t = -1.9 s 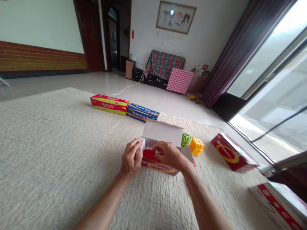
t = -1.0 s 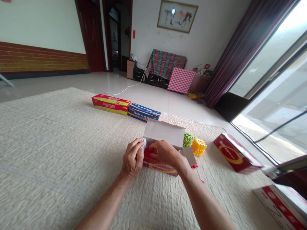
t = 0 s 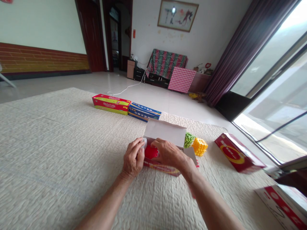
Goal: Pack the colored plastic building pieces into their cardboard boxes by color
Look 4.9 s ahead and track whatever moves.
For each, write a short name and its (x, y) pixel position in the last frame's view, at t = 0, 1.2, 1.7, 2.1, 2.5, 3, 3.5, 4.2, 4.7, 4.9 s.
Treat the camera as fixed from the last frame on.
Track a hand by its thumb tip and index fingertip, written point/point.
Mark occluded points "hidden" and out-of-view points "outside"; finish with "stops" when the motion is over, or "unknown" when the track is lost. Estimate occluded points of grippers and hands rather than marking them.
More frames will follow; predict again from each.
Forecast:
red flat building piece: hidden hidden (196, 162) (196, 163) (201, 147) (170, 154) (167, 157) stops
red ring-shaped building piece: hidden hidden hidden hidden (197, 165) hidden hidden (195, 163) (181, 144) (160, 148)
right hand: (152, 156)/(153, 150) (155, 153)/(150, 155) (201, 163)/(194, 156) (196, 167)/(188, 159) (201, 153)/(199, 145) (173, 161)/(169, 152) (182, 154)/(177, 148) (195, 166)/(188, 159) (182, 150)/(180, 141) (160, 154)/(158, 147)

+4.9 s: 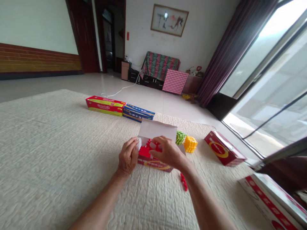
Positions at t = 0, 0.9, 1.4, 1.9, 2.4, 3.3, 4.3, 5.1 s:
red ring-shaped building piece: (153, 146) (145, 151) stops
red flat building piece: hidden (183, 162) (186, 160) (183, 139) (163, 149) (150, 152) (162, 154) (162, 154)
right hand: (153, 151)/(152, 145) (174, 140)/(172, 139) (184, 162)/(177, 156) (184, 146)/(183, 137) (165, 156)/(161, 147) (150, 151)/(147, 156) (177, 147)/(171, 147) (186, 183)/(185, 174)

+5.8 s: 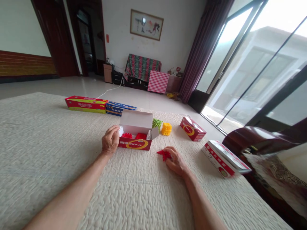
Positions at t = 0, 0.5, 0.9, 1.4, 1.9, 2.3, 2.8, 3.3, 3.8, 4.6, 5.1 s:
red triangular building piece: (166, 155) (165, 155) (169, 147) (131, 132) (127, 134) stops
red triangular building piece: (161, 153) (161, 153) (161, 153) (161, 153) (161, 153) (161, 153) (163, 151) (161, 124) (139, 132) (140, 136) (140, 136)
left hand: (117, 131)/(121, 129) (117, 131)/(120, 129) (116, 131)/(120, 128) (115, 131)/(120, 128) (116, 131)/(120, 127) (116, 131)/(121, 128) (116, 131)/(120, 128) (116, 131)/(120, 128) (116, 131)/(121, 128) (105, 130)/(107, 125) (106, 128)/(106, 125)
right hand: (169, 160)/(163, 152) (168, 160)/(163, 151) (169, 149)/(171, 143) (133, 134)/(132, 129) (128, 135)/(128, 131) (145, 127)/(143, 128) (165, 155)/(161, 149) (161, 127)/(160, 124) (141, 134)/(138, 132) (159, 137)/(163, 130) (149, 143)/(154, 132)

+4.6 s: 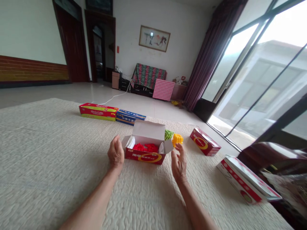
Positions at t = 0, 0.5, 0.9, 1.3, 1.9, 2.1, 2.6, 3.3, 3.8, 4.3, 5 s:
left hand: (117, 141)/(119, 136) (118, 139)/(118, 135) (122, 137)/(124, 134) (130, 141)/(128, 134) (130, 144)/(130, 131) (132, 142)/(132, 135) (129, 139)/(132, 134) (132, 143)/(131, 134) stops
right hand: (173, 151)/(177, 144) (162, 157)/(167, 145) (162, 157)/(166, 145) (164, 155)/(163, 147) (166, 153)/(163, 148) (165, 153)/(164, 146) (167, 153)/(164, 147) (167, 152)/(165, 145) (167, 152)/(165, 146) (167, 152)/(164, 148) (167, 151)/(165, 149)

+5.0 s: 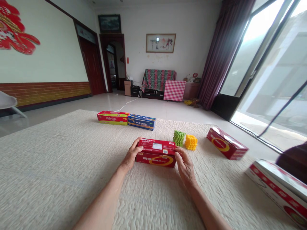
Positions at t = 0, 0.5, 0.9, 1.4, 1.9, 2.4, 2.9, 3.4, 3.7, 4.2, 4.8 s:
red cardboard box with yellow swirl: (156, 153) (156, 153) (156, 153) (156, 152) (156, 152) (152, 151) (155, 136) (171, 118) (167, 122) stops
left hand: (142, 146)/(142, 138) (142, 149)/(142, 137) (142, 149)/(141, 137) (141, 150)/(141, 137) (142, 150)/(142, 137) (142, 149)/(142, 138) (139, 134)/(143, 134) (143, 135)/(146, 136) (143, 136)/(146, 137) (145, 137)/(146, 136) (147, 142)/(146, 140)
right hand: (177, 153)/(175, 151) (177, 154)/(175, 150) (172, 155)/(173, 149) (172, 156)/(174, 150) (172, 156)/(174, 151) (157, 160)/(157, 143) (159, 140)/(157, 126) (172, 123)/(170, 112) (169, 126)/(166, 117) (180, 123)/(177, 116) (224, 142)/(230, 136)

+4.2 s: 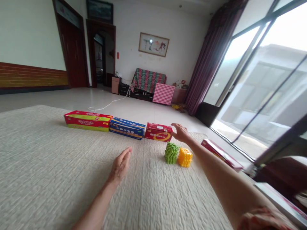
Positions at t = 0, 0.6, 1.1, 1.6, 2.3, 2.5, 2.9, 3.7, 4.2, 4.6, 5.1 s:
red cardboard box with yellow swirl: (222, 154) (217, 158) (216, 143) (169, 211) (156, 229) outside outside (160, 220) (158, 215) (160, 218) (159, 213)
left hand: (130, 152)/(131, 149) (132, 157)/(131, 154) (133, 158)/(133, 155) (128, 182)/(131, 166) (138, 227)/(137, 181) (138, 229)/(136, 178) (138, 228)/(134, 176) (139, 227)/(136, 179) (130, 192)/(132, 172) (125, 196)/(131, 176) (141, 201)/(141, 179)
right hand: (172, 132)/(170, 125) (219, 158)/(224, 151) (228, 153)/(227, 140) outside/(179, 203) outside/(166, 204) outside/(166, 212) (190, 223)/(180, 210) (184, 207)/(184, 191) (200, 208)/(190, 192) (206, 220)/(195, 209) (189, 218)/(184, 191)

